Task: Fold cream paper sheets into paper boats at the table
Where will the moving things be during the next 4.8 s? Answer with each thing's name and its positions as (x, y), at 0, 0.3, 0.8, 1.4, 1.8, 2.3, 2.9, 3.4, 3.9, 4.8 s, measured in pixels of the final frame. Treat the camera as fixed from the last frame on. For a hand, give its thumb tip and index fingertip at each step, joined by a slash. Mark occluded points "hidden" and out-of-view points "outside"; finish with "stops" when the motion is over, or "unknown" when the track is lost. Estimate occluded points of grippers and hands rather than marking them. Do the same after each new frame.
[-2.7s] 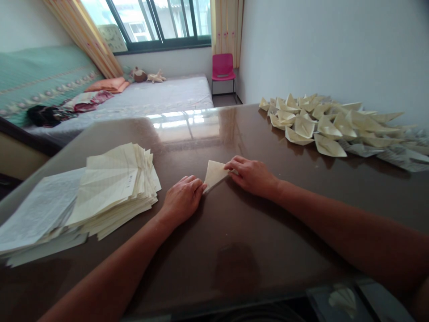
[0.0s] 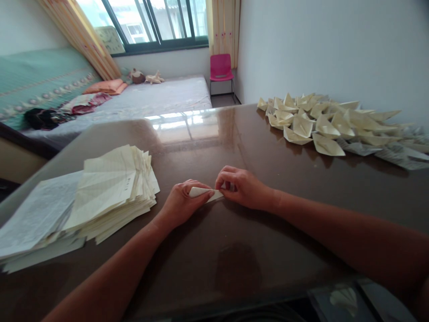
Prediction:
folded cream paper: (207, 194) (205, 192) (213, 184) (214, 183) (215, 183) (214, 186) (210, 187) (204, 183) (201, 179) (213, 186)
left hand: (213, 193)/(212, 194) (211, 190)/(209, 191) (208, 190)/(215, 181) (220, 197)/(226, 189) (218, 198)/(225, 191) (204, 201)/(205, 197) (190, 198)/(191, 201) (193, 187)/(197, 185) (204, 187)/(199, 163) (199, 190)/(204, 182)
right hand: (224, 191)/(219, 192) (221, 191)/(218, 190) (227, 185)/(228, 187) (226, 185)/(232, 187) (230, 190)/(229, 190) (242, 199)/(239, 201) (233, 198)/(236, 200) (210, 185)/(210, 182) (207, 183)/(199, 179) (224, 181)/(217, 178)

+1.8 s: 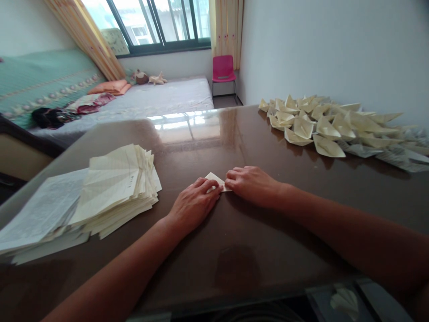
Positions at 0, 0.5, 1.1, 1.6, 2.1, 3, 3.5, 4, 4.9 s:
folded cream paper: (215, 182) (215, 185) (211, 186) (205, 182) (202, 178) (214, 185) stops
left hand: (219, 197)/(225, 190) (204, 200)/(206, 196) (191, 196)/(192, 199) (194, 186)/(198, 184) (205, 185)/(200, 162) (200, 189)/(205, 181) (202, 191)/(206, 191) (212, 196)/(214, 188) (207, 200)/(213, 192)
right hand: (230, 190)/(230, 189) (242, 198)/(239, 201) (233, 197)/(236, 199) (211, 184)/(211, 181) (208, 182)/(200, 177) (224, 180)/(218, 178) (227, 183)/(217, 187) (220, 183)/(220, 184) (226, 187)/(217, 181)

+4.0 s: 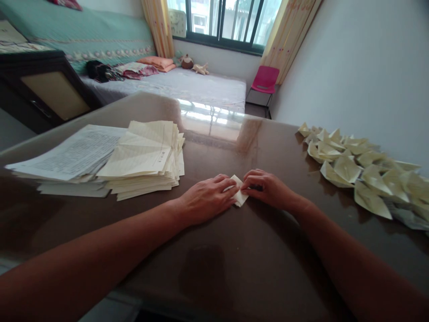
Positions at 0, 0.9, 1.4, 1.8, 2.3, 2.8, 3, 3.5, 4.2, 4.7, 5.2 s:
folded cream paper: (239, 191) (237, 191) (237, 191) (236, 192) (237, 190) (236, 192) (236, 192) (235, 191) (237, 191) (241, 177) (233, 187)
left hand: (235, 201)/(237, 194) (227, 203)/(233, 197) (228, 196)/(227, 194) (228, 195)/(228, 195) (227, 183)/(232, 177) (228, 187)/(230, 186) (226, 191)/(231, 186) (222, 198)/(227, 188) (226, 195)/(222, 196) (230, 189)/(232, 184) (226, 188)/(228, 185)
right hand: (244, 191)/(242, 192) (250, 198)/(240, 187) (247, 201)/(239, 190) (249, 197)/(244, 198) (244, 184)/(242, 183) (242, 182)/(240, 182) (241, 189)/(231, 182) (252, 203)/(246, 202) (247, 190)/(253, 189) (249, 179)/(250, 178) (240, 191)/(238, 182)

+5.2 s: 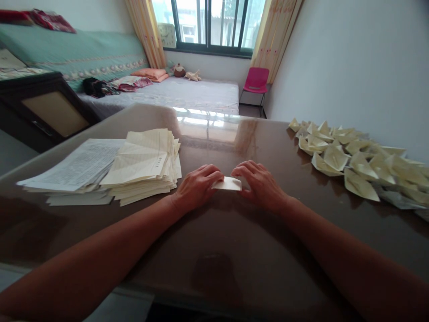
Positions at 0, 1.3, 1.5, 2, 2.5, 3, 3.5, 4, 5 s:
left hand: (221, 186)/(223, 182) (222, 185)/(224, 180) (223, 185)/(228, 172) (226, 191)/(232, 187) (218, 197)/(224, 192) (216, 196)/(217, 196) (222, 190)/(220, 190) (224, 190)/(223, 189) (221, 181)/(224, 173)
right hand: (234, 187)/(232, 179) (238, 182)/(238, 182) (238, 182)/(237, 182) (236, 185)/(233, 185) (248, 198)/(243, 198) (240, 192)/(234, 187) (234, 188)/(231, 178) (233, 187)/(232, 186) (236, 177)/(236, 184)

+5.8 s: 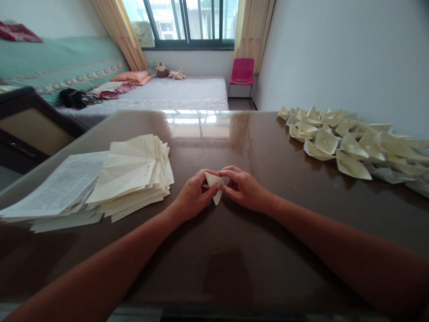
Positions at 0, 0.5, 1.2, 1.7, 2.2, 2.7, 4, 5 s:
folded cream paper: (215, 186) (216, 187) (220, 189) (224, 190) (224, 190) (225, 189) (226, 191) (230, 193)
left hand: (222, 186)/(219, 179) (220, 182)/(222, 181) (221, 184)/(221, 193) (222, 190)/(225, 183) (219, 187)/(220, 183) (217, 187)/(218, 185) (215, 204)/(230, 198) (229, 209)/(225, 206)
right hand: (222, 189)/(215, 178) (218, 193)/(222, 182) (220, 191)/(222, 183) (225, 187)/(225, 182) (227, 187)/(226, 183) (230, 186)/(227, 182) (230, 188)/(226, 189) (225, 186)/(226, 185)

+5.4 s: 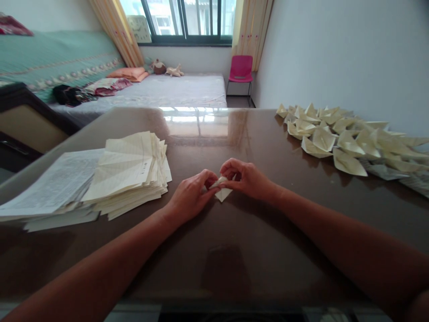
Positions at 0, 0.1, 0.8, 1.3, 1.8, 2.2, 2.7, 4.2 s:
folded cream paper: (223, 189) (221, 188) (216, 185) (220, 183) (217, 178) (217, 168) (220, 175) (221, 183)
left hand: (220, 188)/(215, 183) (219, 188)/(215, 183) (216, 187)/(218, 183) (214, 187)/(217, 185) (207, 181)/(209, 181) (200, 172)/(199, 172) (214, 188)/(217, 166) (215, 189)/(209, 193)
right hand: (220, 187)/(222, 178) (220, 187)/(224, 179) (222, 188)/(221, 182) (225, 189)/(222, 183) (227, 180)/(226, 181) (234, 163)/(237, 164) (231, 172)/(230, 172) (225, 177)/(228, 182)

